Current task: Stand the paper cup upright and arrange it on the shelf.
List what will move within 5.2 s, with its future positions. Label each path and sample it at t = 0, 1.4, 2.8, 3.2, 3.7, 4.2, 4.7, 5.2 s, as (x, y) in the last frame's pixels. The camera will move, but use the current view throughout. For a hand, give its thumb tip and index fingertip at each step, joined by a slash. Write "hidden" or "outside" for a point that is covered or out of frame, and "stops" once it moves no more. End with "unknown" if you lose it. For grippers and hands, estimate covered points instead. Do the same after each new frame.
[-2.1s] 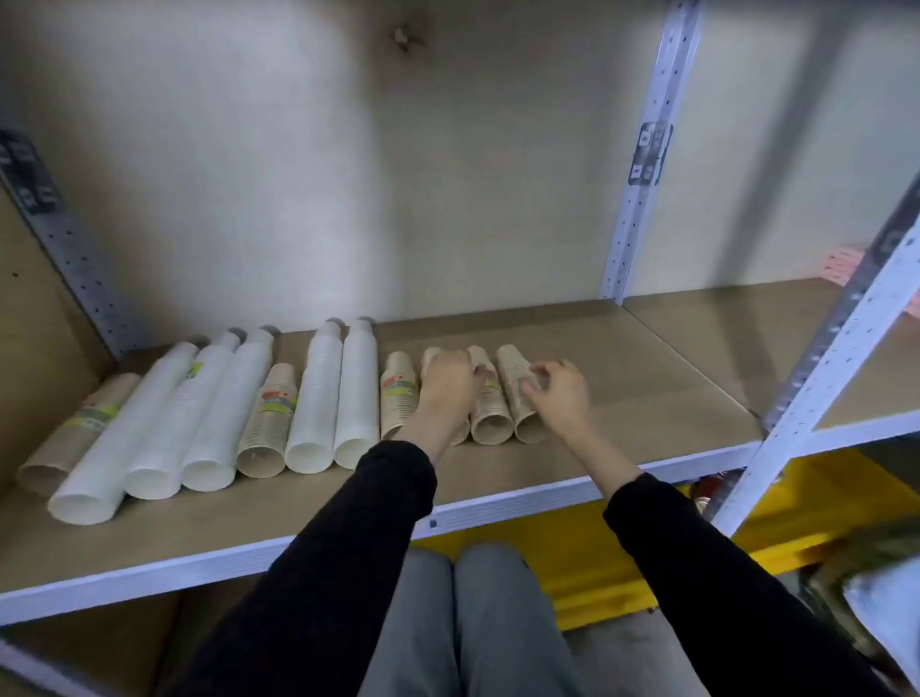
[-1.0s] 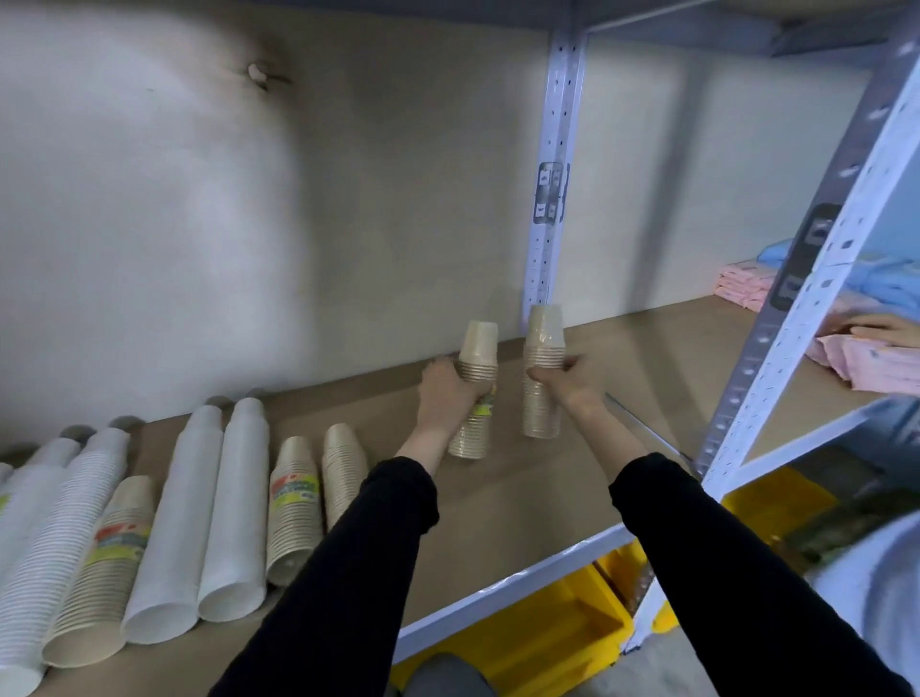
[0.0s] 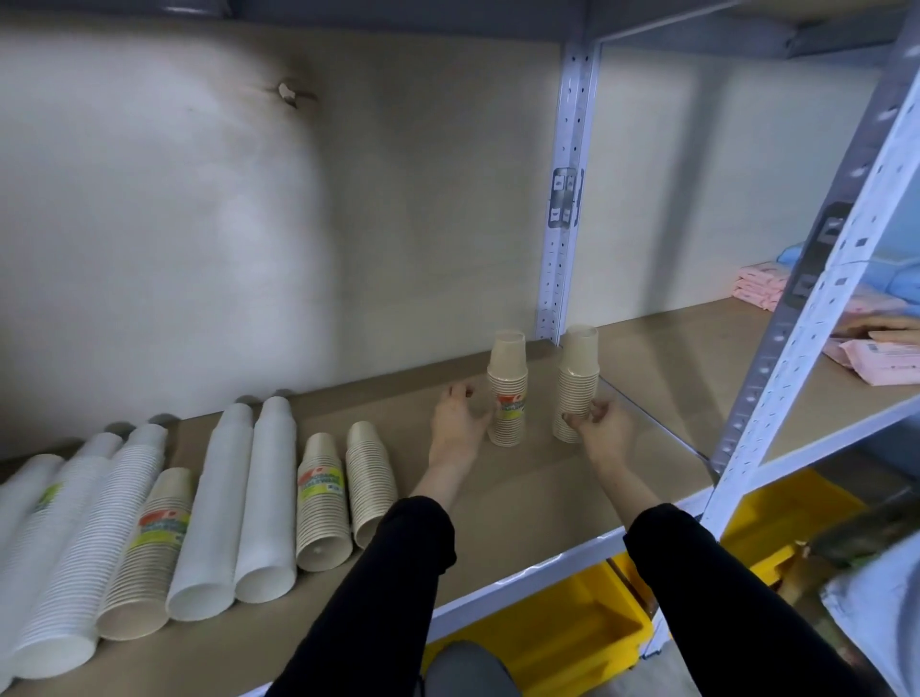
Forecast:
brown paper cup stack: (371, 481) (418, 378) (400, 386) stops
brown paper cup stack: (322, 500) (365, 418) (387, 396) stops
white plastic cup stack: (269, 499) (269, 499) (269, 499) (269, 499) (263, 499) (279, 374) (288, 355) (291, 357)
white plastic cup stack: (214, 510) (214, 510) (214, 510) (214, 510) (228, 511) (226, 413) (234, 369) (227, 374)
left hand: (488, 409)/(472, 387) (376, 394)/(363, 401) (322, 424)/(312, 404) (228, 454)/(200, 445) (237, 462)/(217, 458) (237, 391)/(223, 404) (251, 379)/(214, 363) (245, 388)/(201, 371)
right hand: (565, 418)/(588, 409) (412, 387)/(432, 383) (415, 441)/(439, 434) (310, 454)/(339, 447) (242, 469)/(287, 469) (277, 382)/(302, 374) (281, 378)/(319, 357) (281, 387)/(320, 373)

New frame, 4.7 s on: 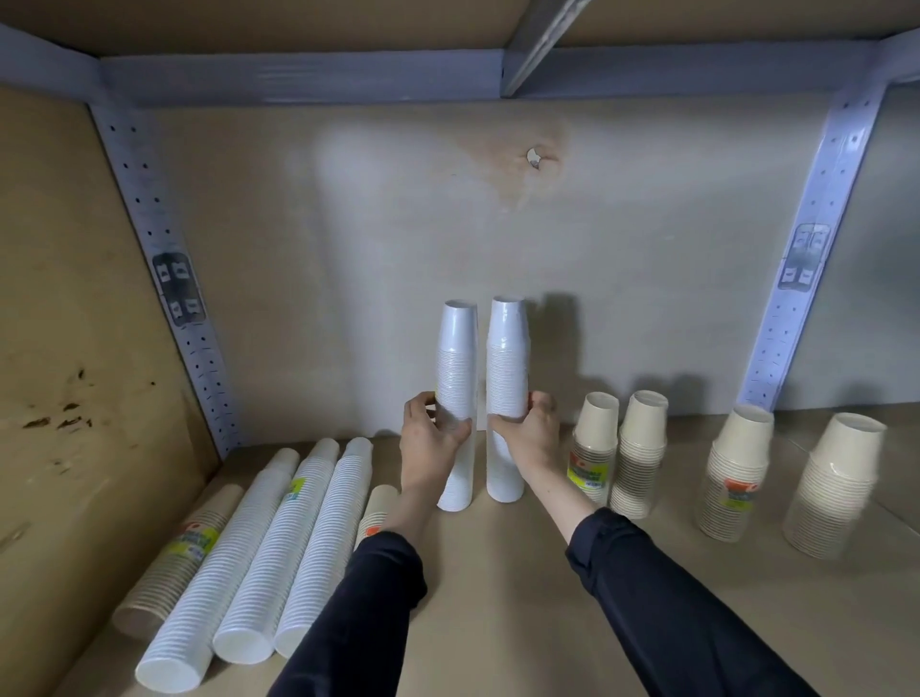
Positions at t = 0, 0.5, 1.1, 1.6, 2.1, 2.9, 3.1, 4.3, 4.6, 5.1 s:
brown paper cup stack: (377, 517) (377, 517) (377, 517) (371, 578) (386, 570) (627, 525) (655, 521) (624, 545) stops
white plastic cup stack: (328, 540) (328, 540) (328, 540) (337, 517) (328, 561) (380, 470) (390, 472) (392, 457) stops
left hand: (469, 417)/(436, 396) (463, 424)/(425, 401) (372, 473)/(348, 465) (349, 515)/(329, 496) (355, 522)/(311, 510) (409, 501)/(361, 470) (417, 505)/(370, 476) (372, 551)/(343, 515) (280, 586)/(262, 557) (129, 617)/(116, 587)
right hand: (491, 419)/(523, 402) (489, 428)/(521, 418) (434, 504)/(444, 503) (360, 543)/(397, 542) (377, 536)/(409, 526) (590, 530)/(639, 499) (617, 530)/(667, 502) (602, 588)/(631, 573) (475, 588)/(495, 565) (297, 603)/(322, 572)

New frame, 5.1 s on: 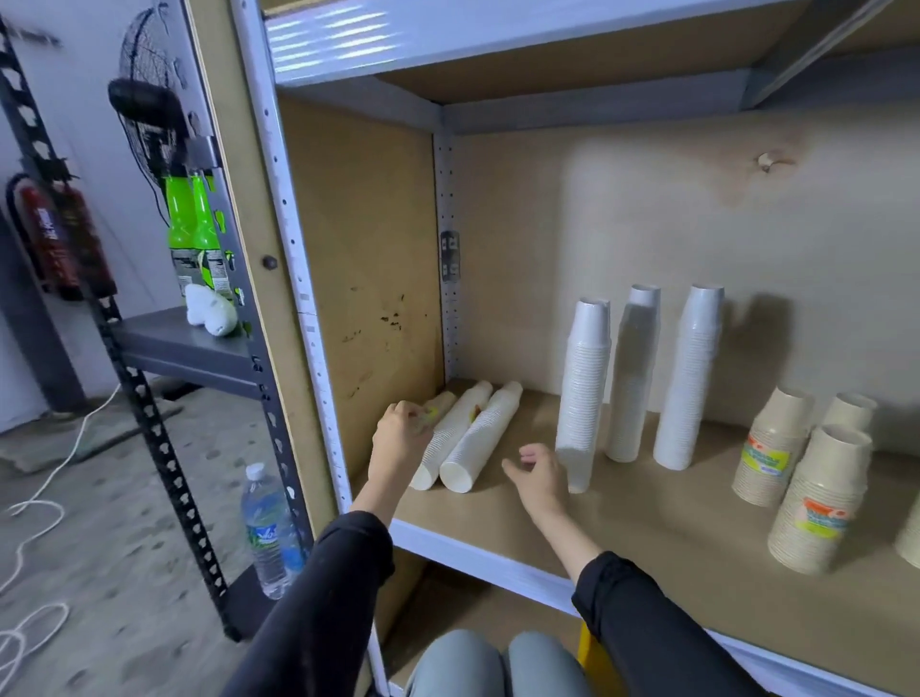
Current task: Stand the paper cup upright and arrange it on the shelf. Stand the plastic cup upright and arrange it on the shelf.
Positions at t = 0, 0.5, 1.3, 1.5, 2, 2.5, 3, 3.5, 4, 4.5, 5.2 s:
white plastic cup stack: (482, 435) (478, 431) (502, 365) (511, 348) (519, 349) (517, 346) (515, 355) stops
white plastic cup stack: (451, 433) (450, 429) (464, 369) (474, 342) (470, 351) stops
brown paper cup stack: (436, 408) (436, 408) (436, 408) (436, 408) (436, 408) (436, 408) (436, 408) (406, 420) (409, 420) (412, 398) (410, 406)
left hand: (425, 426)/(417, 412) (446, 417)/(436, 419) (478, 370)/(456, 377) (484, 360)/(461, 356) (483, 378)/(458, 369) (458, 415)/(445, 402) (433, 458)/(426, 462) (429, 464)/(426, 466) (433, 464)/(428, 460) (429, 475)/(429, 463) (428, 472)/(427, 463)
right hand: (506, 461)/(520, 453) (488, 418)/(506, 425) (489, 378)/(519, 375) (498, 375)/(529, 362) (505, 385)/(540, 372) (505, 414)/(526, 410) (453, 432)/(466, 432) (405, 407)/(426, 424) (393, 416)/(417, 429) (403, 429)/(429, 402) (413, 438)/(431, 415)

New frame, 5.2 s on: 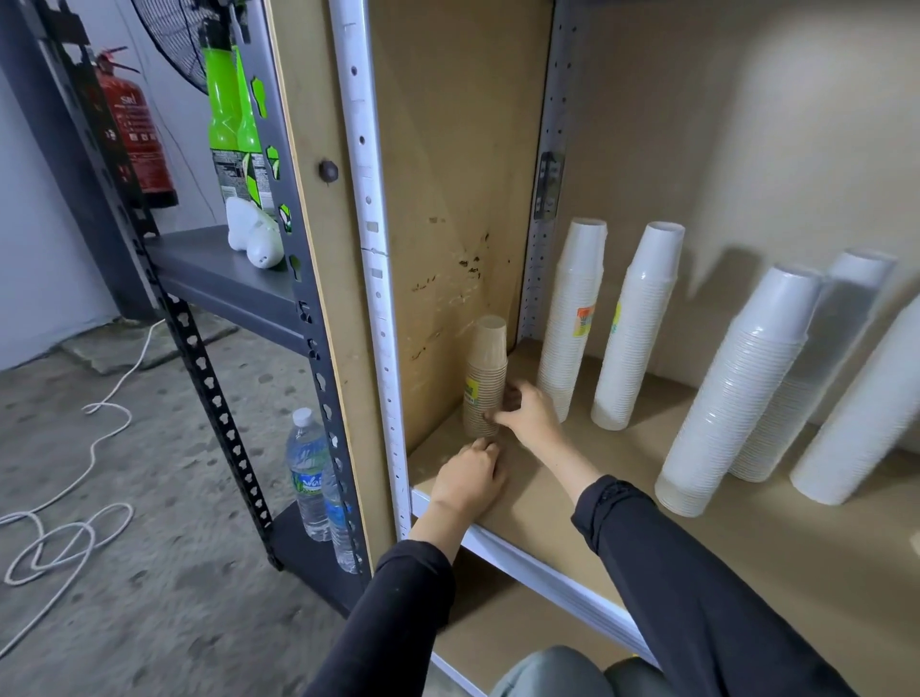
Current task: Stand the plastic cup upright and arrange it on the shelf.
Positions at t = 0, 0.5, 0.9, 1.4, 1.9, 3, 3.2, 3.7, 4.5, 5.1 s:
white plastic cup stack: (637, 326) (637, 326) (637, 326) (637, 326) (637, 326) (637, 326) (637, 326) (639, 334) (638, 350) (642, 348)
white plastic cup stack: (571, 320) (571, 320) (570, 327) (565, 334) (564, 334) (568, 351) stops
brown paper cup stack: (484, 377) (488, 381) (487, 380) (492, 387) (499, 388) (536, 426) stops
left hand: (499, 458)/(496, 444) (483, 337)/(483, 328) (487, 318)/(488, 304) (500, 328)/(496, 326) (508, 334)/(503, 329) (619, 242)/(616, 242) (649, 229)/(640, 230) (656, 225)/(662, 217) (687, 244)/(666, 237) (680, 244)/(674, 231)
right hand: (483, 413)/(505, 386) (557, 281)/(559, 257) (590, 225)/(591, 206) (571, 232)/(584, 232) (577, 236)/(574, 226) (758, 243)/(768, 241) (749, 273)/(787, 284) (777, 276)/(783, 272) (813, 287)/(790, 277) (791, 283)/(775, 273)

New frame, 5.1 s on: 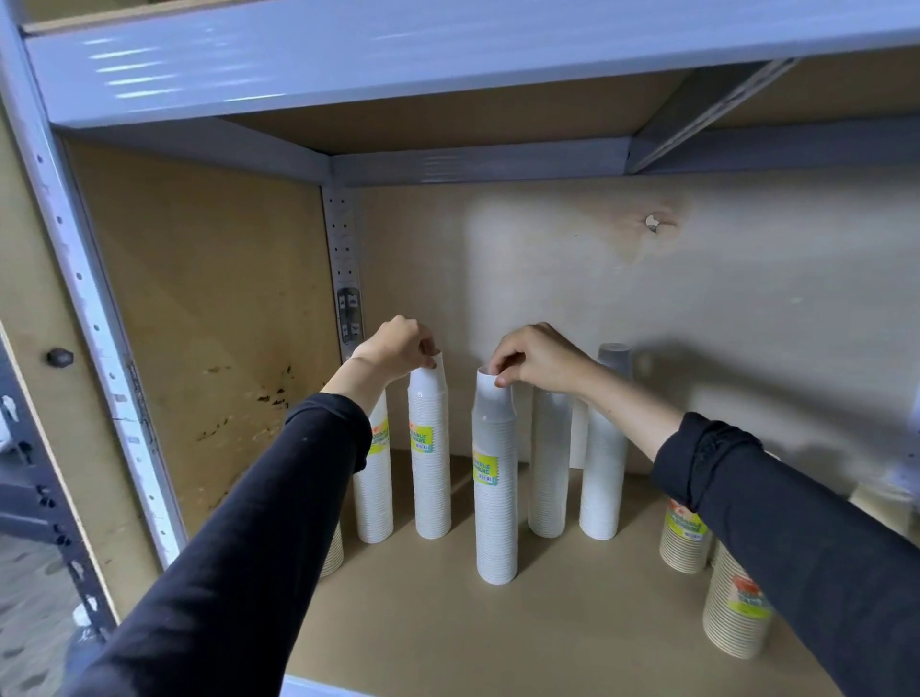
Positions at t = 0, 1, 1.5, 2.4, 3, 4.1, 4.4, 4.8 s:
white plastic cup stack: (605, 448) (605, 448) (605, 448) (609, 443) (618, 446) (634, 455) (635, 454) (625, 459)
white plastic cup stack: (494, 476) (502, 470) (505, 470) (539, 468) stops
left hand: (434, 360)/(432, 349) (448, 360)/(436, 349) (440, 359)/(439, 352) (573, 342)/(557, 340) (560, 348)/(552, 350) (556, 350)/(552, 351) (571, 353)/(561, 348) (547, 358)/(549, 352)
right hand: (502, 382)/(494, 375) (505, 382)/(493, 372) (504, 374)/(497, 364) (614, 351)/(613, 338) (616, 356)/(617, 357) (621, 361)/(633, 357) (636, 369)/(630, 360) (611, 364)/(628, 363)

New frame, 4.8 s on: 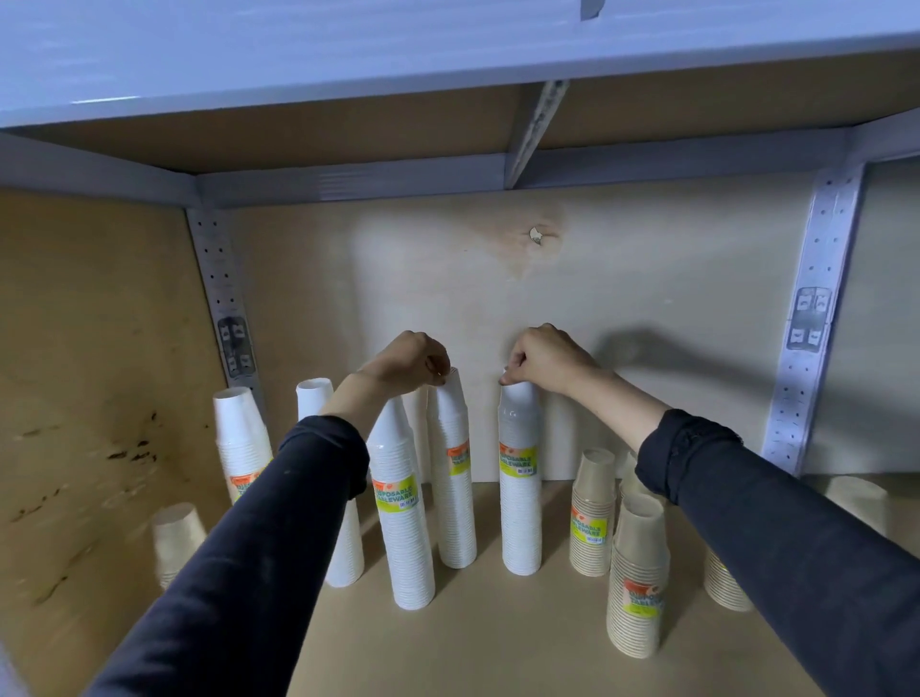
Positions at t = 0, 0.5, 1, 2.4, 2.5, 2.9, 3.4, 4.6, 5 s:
brown paper cup stack: (858, 506) (858, 506) (858, 506) (858, 506) (858, 506) (858, 506) outside (900, 581) (901, 577)
brown paper cup stack: (632, 477) (632, 477) (632, 477) (632, 477) (632, 477) (632, 477) (646, 483) (661, 525) (659, 528)
white plastic cup stack: (519, 474) (518, 472) (521, 471) (526, 440) stops
white plastic cup stack: (451, 469) (453, 471) (465, 466) (468, 442) stops
left hand: (437, 378)/(441, 372) (457, 373)/(454, 368) (454, 371)/(457, 369) (600, 427)/(610, 420) (615, 432)/(627, 425) (659, 431)/(667, 424) (658, 438)/(659, 427) (671, 466)/(671, 468) (682, 470)/(676, 461)
right hand: (499, 379)/(517, 376) (516, 386)/(518, 387) (520, 383)/(512, 368) (791, 451)/(775, 434) (808, 459)/(791, 444) (869, 506)/(849, 486) (876, 514)/(857, 497) (857, 510)/(858, 504) (877, 509)/(862, 515)

